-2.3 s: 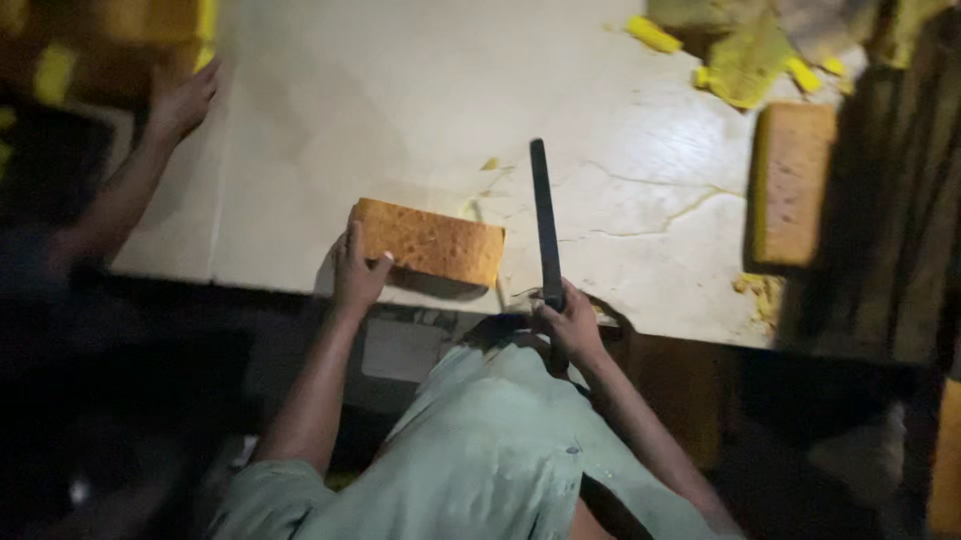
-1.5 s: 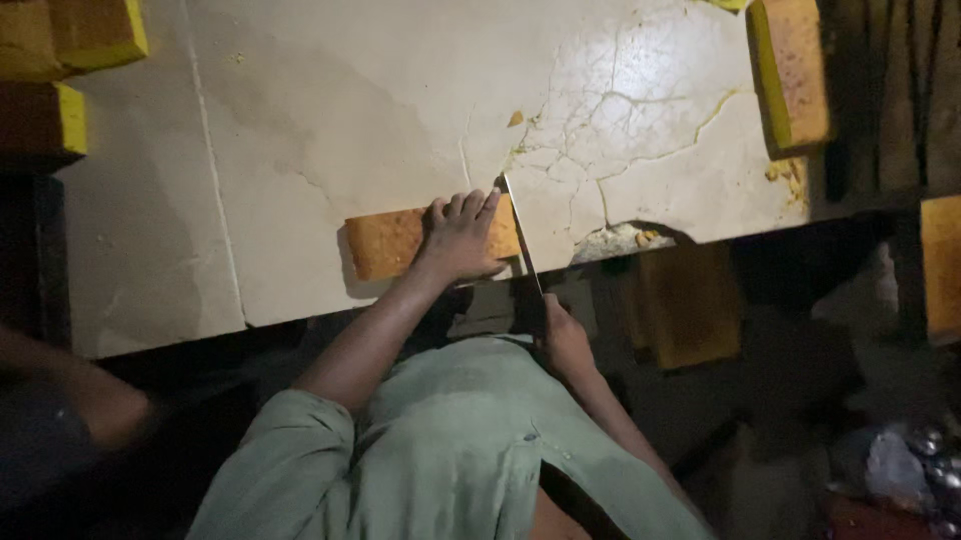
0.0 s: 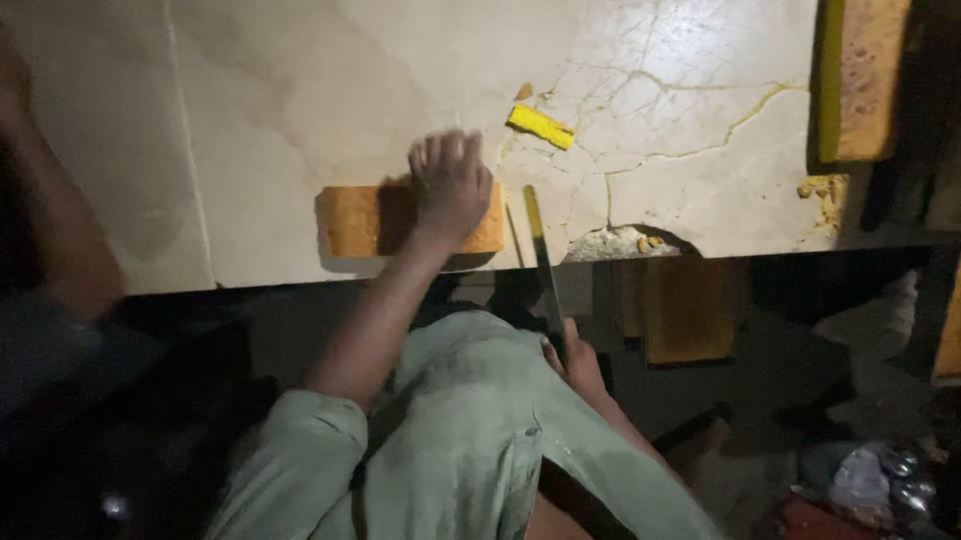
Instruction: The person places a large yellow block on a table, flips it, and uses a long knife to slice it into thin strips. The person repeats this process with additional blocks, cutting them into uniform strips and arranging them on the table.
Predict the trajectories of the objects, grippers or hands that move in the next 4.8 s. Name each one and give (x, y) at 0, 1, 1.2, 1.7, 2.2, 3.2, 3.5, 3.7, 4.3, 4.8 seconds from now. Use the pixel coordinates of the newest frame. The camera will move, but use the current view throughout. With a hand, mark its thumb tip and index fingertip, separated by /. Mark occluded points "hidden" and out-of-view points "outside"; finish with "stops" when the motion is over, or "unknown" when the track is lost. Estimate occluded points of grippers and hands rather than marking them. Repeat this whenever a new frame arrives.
long knife: (545, 273) (498, 184) (485, 201) (490, 182) (488, 222) (467, 190) (477, 229) (465, 183) (467, 187) (469, 229)
left hand: (488, 180)/(480, 145) (482, 211)/(472, 163) (477, 214)/(465, 166) (474, 209)/(462, 165) (474, 211)/(463, 165) (458, 213)/(447, 167) (457, 211)/(445, 166) (451, 213)/(437, 166) stops
right hand: (543, 342)/(557, 316) (499, 275)/(516, 243) (482, 300)/(502, 259) (495, 268)/(508, 236) (495, 313)/(513, 269) (469, 268)/(489, 250) (487, 306)/(497, 285) (462, 272)/(483, 237) (471, 273)/(484, 238) (476, 319)/(493, 273)

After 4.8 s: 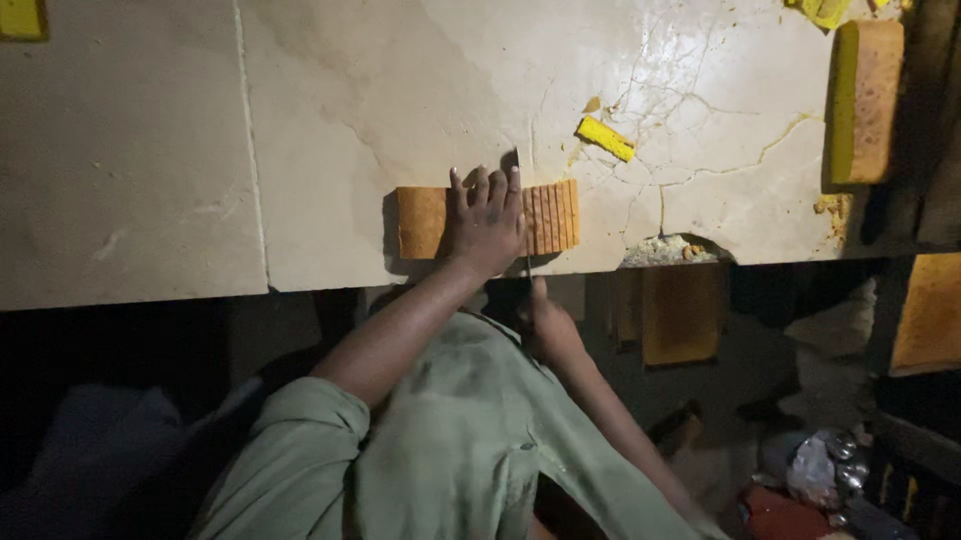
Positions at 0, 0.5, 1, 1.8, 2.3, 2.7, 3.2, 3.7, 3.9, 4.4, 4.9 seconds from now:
long knife: (526, 237) (538, 283) (514, 209) (525, 279) (500, 204) (502, 211) (502, 263) (498, 260) (490, 242) (483, 248) (467, 199)
left hand: (521, 217)/(510, 172) (514, 221)/(505, 175) (503, 218)/(497, 171) (498, 218)/(487, 173) (493, 213)/(482, 169) (489, 215)/(477, 169) (485, 218)/(475, 173) (478, 220)/(466, 171) (478, 217)/(466, 170) (469, 218)/(462, 175) (467, 218)/(455, 174)
right hand: (532, 326)/(548, 280) (527, 369)/(543, 310) (517, 306)/(534, 270) (522, 350)/(536, 307) (506, 269)/(513, 278) (501, 288)/(511, 257) (497, 349)/(517, 296) (490, 337)/(510, 289) (496, 315)/(503, 301) (475, 335)/(488, 289) (456, 286)/(479, 225)

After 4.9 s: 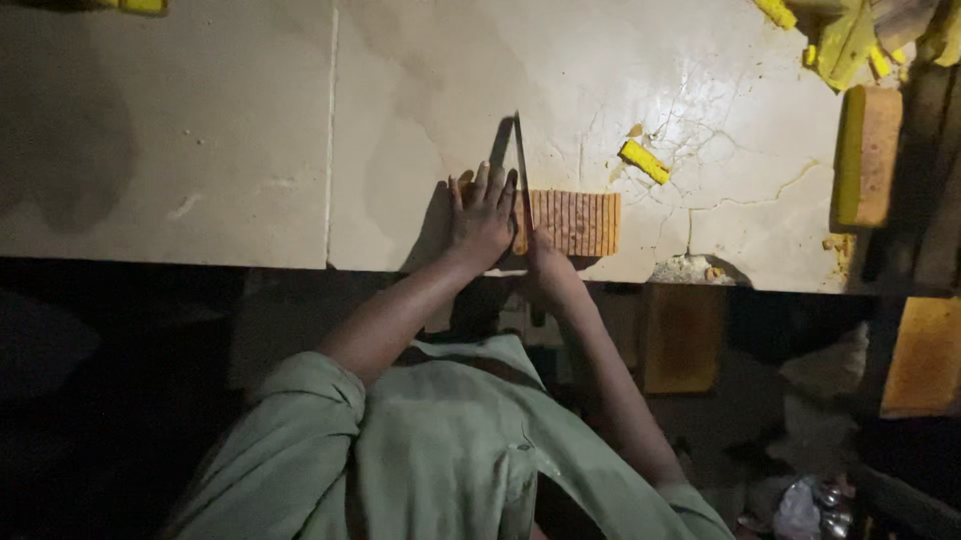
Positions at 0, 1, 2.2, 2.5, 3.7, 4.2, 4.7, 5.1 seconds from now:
long knife: (526, 192) (525, 271) (514, 267) (502, 214) (489, 244) (491, 266) (469, 176) (471, 230)
left hand: (518, 212)/(513, 170) (512, 214)/(506, 171) (495, 208)/(492, 164) (493, 207)/(490, 163) (479, 207)/(475, 160) (473, 207)/(469, 160) (462, 204)/(463, 162) (465, 200)/(460, 155)
right hand: (506, 272)/(533, 217) (502, 353)/(527, 300) (490, 348)/(513, 300) (492, 272)/(504, 280) (493, 294)/(495, 303) (471, 316)/(493, 296) (453, 272)/(461, 250) (460, 300)/(474, 277)

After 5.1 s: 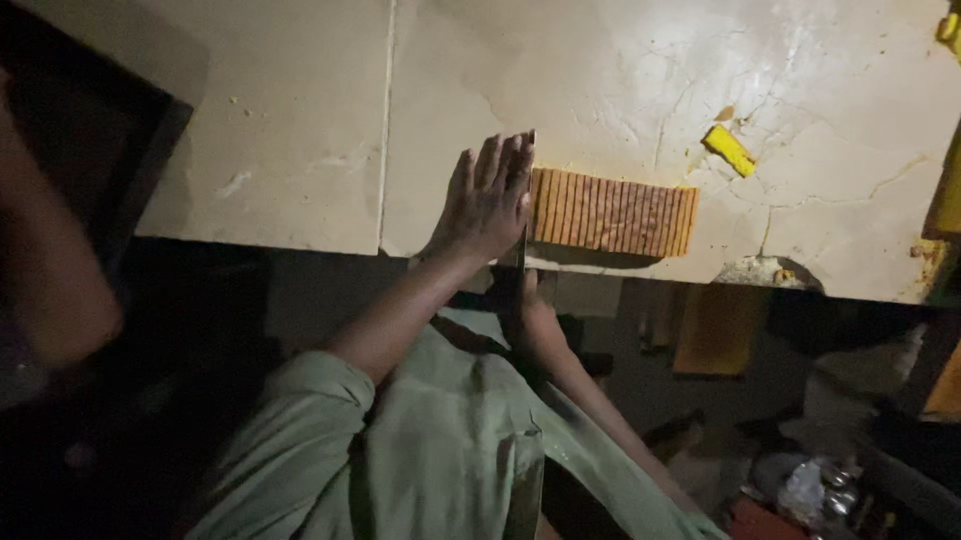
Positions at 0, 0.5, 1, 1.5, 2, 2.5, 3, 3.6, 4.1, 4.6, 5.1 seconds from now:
long knife: (526, 228) (712, 224) (780, 166) (650, 132) outside outside (718, 137) (780, 303) (876, 332) (871, 282) (754, 301)
yellow loaf with brown crust: (604, 212) (600, 219) (620, 228) (553, 199) (393, 40) outside outside stops
yellow loaf with brown crust: (951, 187) (951, 187) (951, 187) (951, 187) (951, 187) (951, 187) (951, 187) (951, 187) outside (863, 133) (575, 232)
short yellow end slice: (730, 150) (730, 150) (730, 150) (730, 150) (730, 150) (730, 150) (730, 150) (787, 141) (790, 6) (790, 6) hidden
yellow crust slice: hidden (500, 175) (487, 62) (794, 0) (794, 0) (794, 0) (794, 0) (794, 0) (794, 0) hidden hidden
brown crust slice: hidden hidden (473, 46) outside outside outside outside hidden hidden hidden hidden
left hand: (525, 200)/(524, 150) (516, 199)/(497, 179) (560, 148)/(551, 98) (511, 244)/(480, 190) (340, 88)/outside (314, 31)/outside (462, 222)/(430, 177) (771, 250)/(798, 216) outside (880, 169)/(929, 101) (632, 271)/(655, 199)
right hand: (510, 302)/(525, 278) (664, 296)/(682, 284) (746, 240)/(759, 236) (642, 211)/(642, 196) (478, 69)/(475, 51) (507, 66)/(510, 54) (750, 200)/(754, 193) (781, 357)/(786, 354) (855, 362)/(849, 371) (854, 332)/(856, 331) (741, 339)/(750, 316)

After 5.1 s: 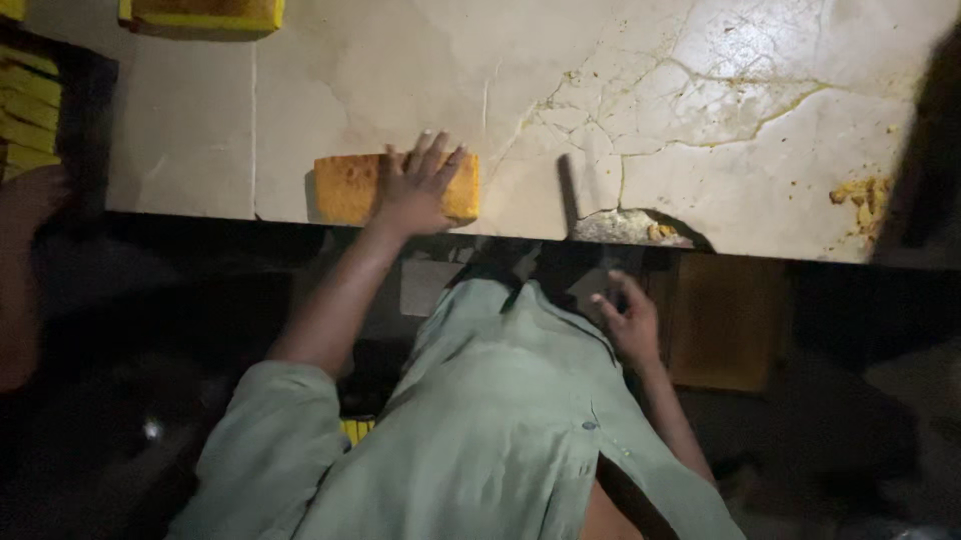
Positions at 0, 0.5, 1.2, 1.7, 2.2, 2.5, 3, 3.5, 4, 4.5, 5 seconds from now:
long knife: (610, 255) (508, 220) (494, 234) (550, 238) (494, 162) (484, 221) (476, 140) (489, 150) (469, 197) (477, 235) (456, 179)
yellow loaf with brown crust: (396, 187) (407, 179) (399, 174) (402, 175) (396, 174) (396, 175) (401, 172) stops
long yellow end slice: hidden hidden hidden (503, 172) (518, 15) stops
left hand: (459, 223)/(460, 149) (472, 204)/(470, 140) (470, 189)/(464, 132) (493, 213)/(497, 189) (462, 174)/(459, 136) (464, 171)/(458, 126) (462, 172)/(456, 126) (458, 167)/(451, 122) (456, 169)/(449, 124) (444, 169)/(438, 126) (440, 167)/(432, 125)
right hand: (596, 296)/(612, 273) (505, 286)/(516, 263) (480, 308)/(499, 281) (520, 292)/(536, 282) (494, 245)/(509, 216) (470, 295)/(500, 261) (470, 225)/(492, 205) (483, 235)/(496, 201) (454, 279)/(479, 234) (466, 300)/(481, 264) (456, 262)/(470, 217)

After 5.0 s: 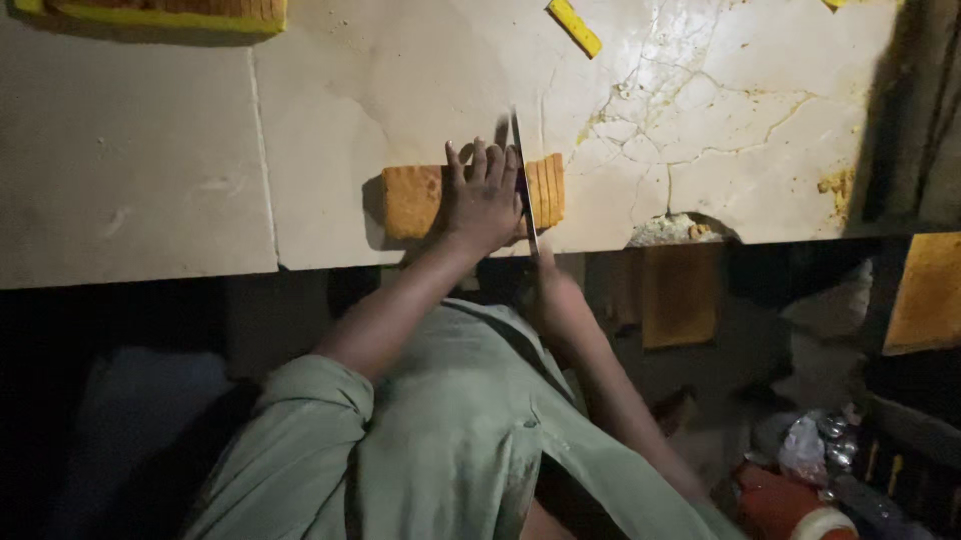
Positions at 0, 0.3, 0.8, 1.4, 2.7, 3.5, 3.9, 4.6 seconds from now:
long knife: (527, 207) (520, 213) (531, 259) (525, 261) (511, 253) (486, 197) (496, 258) (497, 259)
left hand: (514, 197)/(503, 153) (515, 196)/(504, 152) (510, 200)/(498, 157) (501, 201)/(490, 158) (487, 196)/(476, 151) (476, 192)/(464, 149) (473, 201)/(459, 155) (465, 199)/(451, 153)
right hand: (537, 293)/(547, 245) (527, 291)/(540, 257) (537, 335)/(540, 284) (505, 349)/(525, 292) (515, 309)/(514, 294) (497, 280)/(508, 243) (489, 329)/(504, 274) (498, 331)/(506, 293)

